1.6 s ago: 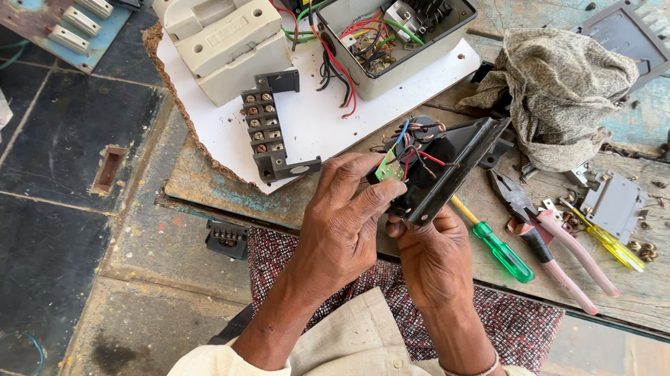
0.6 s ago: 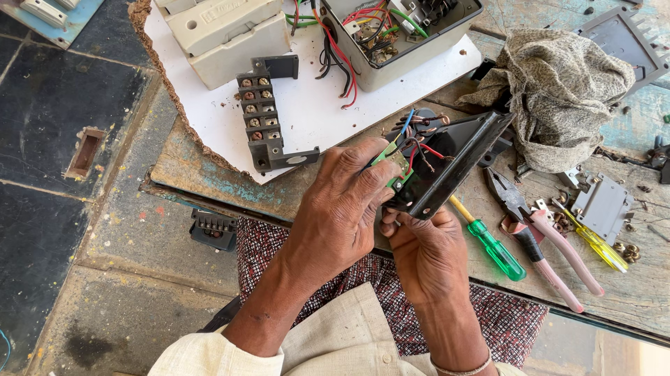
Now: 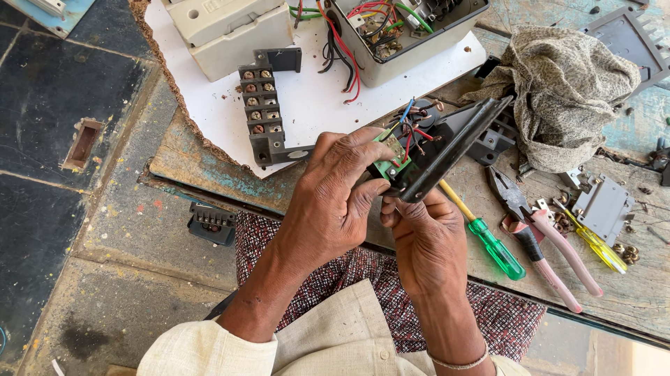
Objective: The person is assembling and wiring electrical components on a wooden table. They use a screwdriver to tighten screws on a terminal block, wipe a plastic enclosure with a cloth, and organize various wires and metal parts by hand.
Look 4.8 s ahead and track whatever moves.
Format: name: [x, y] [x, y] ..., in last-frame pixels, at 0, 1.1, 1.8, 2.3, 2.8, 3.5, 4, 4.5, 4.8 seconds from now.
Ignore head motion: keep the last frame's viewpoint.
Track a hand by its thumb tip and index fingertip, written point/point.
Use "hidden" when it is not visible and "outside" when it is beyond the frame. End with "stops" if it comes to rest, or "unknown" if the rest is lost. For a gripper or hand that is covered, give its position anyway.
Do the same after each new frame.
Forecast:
left hand: [381, 182]/[387, 151] [379, 186]/[381, 155] [388, 188]/[389, 159] [389, 190]/[390, 161] [385, 197]/[391, 159] [384, 207]/[389, 159] stops
right hand: [407, 197]/[399, 189] [409, 204]/[407, 196] [410, 202]/[407, 196] [410, 203]/[405, 198] [407, 204]/[400, 200] [399, 200]/[396, 195] [406, 203]/[391, 206] [403, 204]/[399, 199] [408, 201]/[394, 204]

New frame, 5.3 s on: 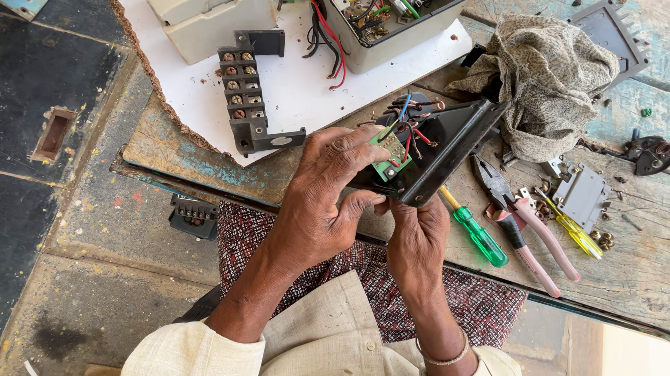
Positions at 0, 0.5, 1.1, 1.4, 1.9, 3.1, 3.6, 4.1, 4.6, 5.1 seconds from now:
black base plate with coils, wires and green circuit board: [435, 146] [433, 142] [421, 127] [387, 116] [365, 98] [383, 102] [381, 103] stops
green-handled screwdriver: [463, 214] [463, 214] [463, 214] [463, 214] [519, 178] [449, 133] stops
yellow screwdriver: [569, 225] [569, 225] [569, 225] [569, 225] [569, 225] [574, 235] [605, 228] [406, 182] [405, 180] [404, 165]
left hand: [378, 198]/[387, 150] [381, 195]/[385, 145] [380, 180]/[374, 132] [358, 158]/[352, 118] [343, 155]/[317, 93] [355, 157]/[348, 93] [356, 150]/[340, 97] [369, 148]/[352, 90] [363, 150]/[353, 93] [367, 152]/[357, 94]
right hand: [397, 190]/[387, 188] [406, 188]/[387, 190] [404, 172]/[379, 176] [452, 200]/[471, 184] [488, 191]/[498, 188] [576, 249]/[596, 242] [609, 244]/[623, 248] [397, 190]/[401, 163] [395, 189]/[400, 162] [408, 178]/[405, 155]

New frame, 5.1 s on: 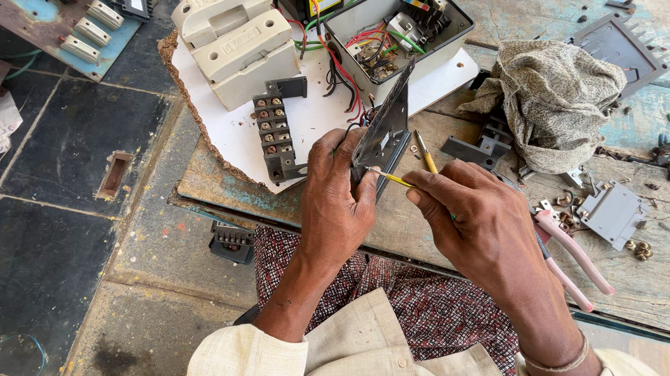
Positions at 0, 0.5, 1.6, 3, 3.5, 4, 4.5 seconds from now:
right hand: [413, 198]/[410, 177] [408, 200]/[410, 180] [406, 199]/[414, 180] [411, 199]/[418, 182] [409, 198]/[419, 182] [404, 196]/[414, 182] [413, 191]/[421, 190]

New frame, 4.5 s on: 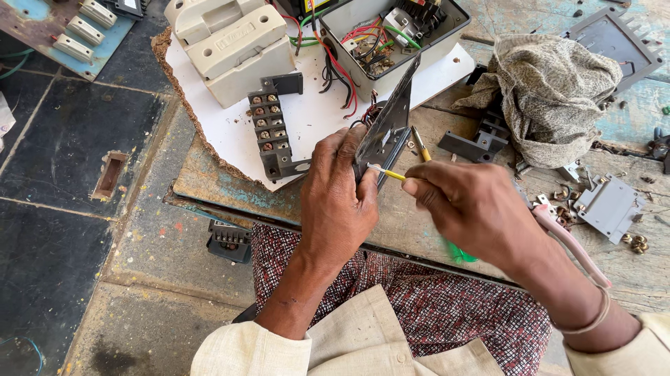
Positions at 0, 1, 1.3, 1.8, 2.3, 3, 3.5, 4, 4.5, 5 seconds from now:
black base plate with coils, wires and green circuit board: [385, 134] [386, 129] [435, 161] [443, 193] [430, 202] [401, 200] stops
yellow screwdriver: [408, 181] [409, 180] [449, 229] hidden hidden hidden hidden hidden hidden hidden
left hand: [374, 172]/[359, 128] [376, 173]/[360, 127] [399, 207]/[385, 145] [385, 228]/[394, 168] [369, 225]/[391, 172] [366, 232]/[394, 190] [374, 248]/[378, 200] [386, 237]/[382, 207] [379, 236]/[381, 205] [372, 233]/[384, 199]
right hand: [409, 187]/[417, 186] [408, 193]/[408, 177] [424, 223]/[421, 207] [441, 244]/[428, 243] [430, 257]/[422, 247] [414, 225]/[410, 190] [400, 232]/[398, 200] [395, 230]/[399, 204] [396, 233]/[402, 208] [389, 237]/[402, 210]

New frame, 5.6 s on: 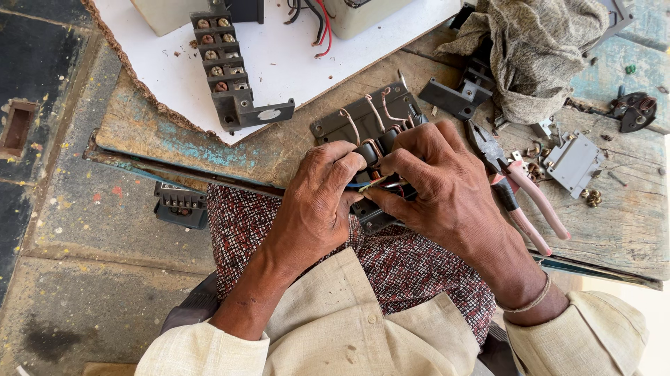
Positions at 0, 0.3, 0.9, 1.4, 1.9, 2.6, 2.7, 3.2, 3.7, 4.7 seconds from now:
black base plate with coils, wires and green circuit board: [381, 159] [386, 160] [383, 160] [381, 156] [380, 156] [383, 162] [385, 162] [398, 159] [430, 141] [419, 65]
yellow screwdriver: hidden [517, 173] [420, 206] [394, 204] [392, 203] [477, 209] [492, 210] [501, 247] [502, 231] [439, 136]
left hand: [349, 196]/[364, 157] [355, 202]/[363, 161] [354, 198]/[360, 154] [349, 194]/[359, 153] [349, 194]/[359, 154] [360, 206]/[359, 138] [365, 220]/[363, 144] [364, 224]/[395, 179] [370, 183]/[387, 122] [369, 107]/[369, 54]
right hand: [365, 204]/[382, 172] [459, 157]/[474, 136] [376, 217]/[381, 172] [372, 205]/[379, 176] [375, 206]/[384, 184] [394, 203]/[425, 164] [440, 190]/[465, 170] [482, 219]/[452, 227] [475, 212]/[446, 209] [388, 153]/[393, 131]

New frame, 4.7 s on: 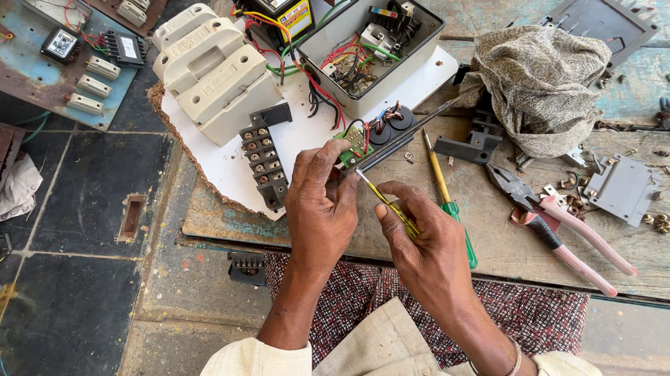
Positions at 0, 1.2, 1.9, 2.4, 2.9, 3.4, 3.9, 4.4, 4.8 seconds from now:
black base plate with coils, wires and green circuit board: [392, 138] [392, 138] [390, 140] [395, 156] [406, 204] [400, 219] stops
yellow screwdriver: [392, 206] [383, 202] [373, 195] [414, 203] [465, 217] stops
left hand: [359, 176]/[348, 139] [354, 178]/[350, 142] [353, 181]/[350, 143] [352, 193]/[343, 149] [359, 230]/[352, 197] [370, 254]/[376, 221] [360, 242]/[361, 224] [371, 216]/[372, 202] [385, 204]/[383, 194]
right hand: [379, 213]/[384, 192] [379, 209]/[382, 186] [376, 201]/[377, 204] [422, 215]/[426, 209] [496, 208]/[499, 205] [403, 261]/[413, 237] [412, 264]/[422, 245] [408, 270]/[417, 246] [408, 269]/[415, 245]

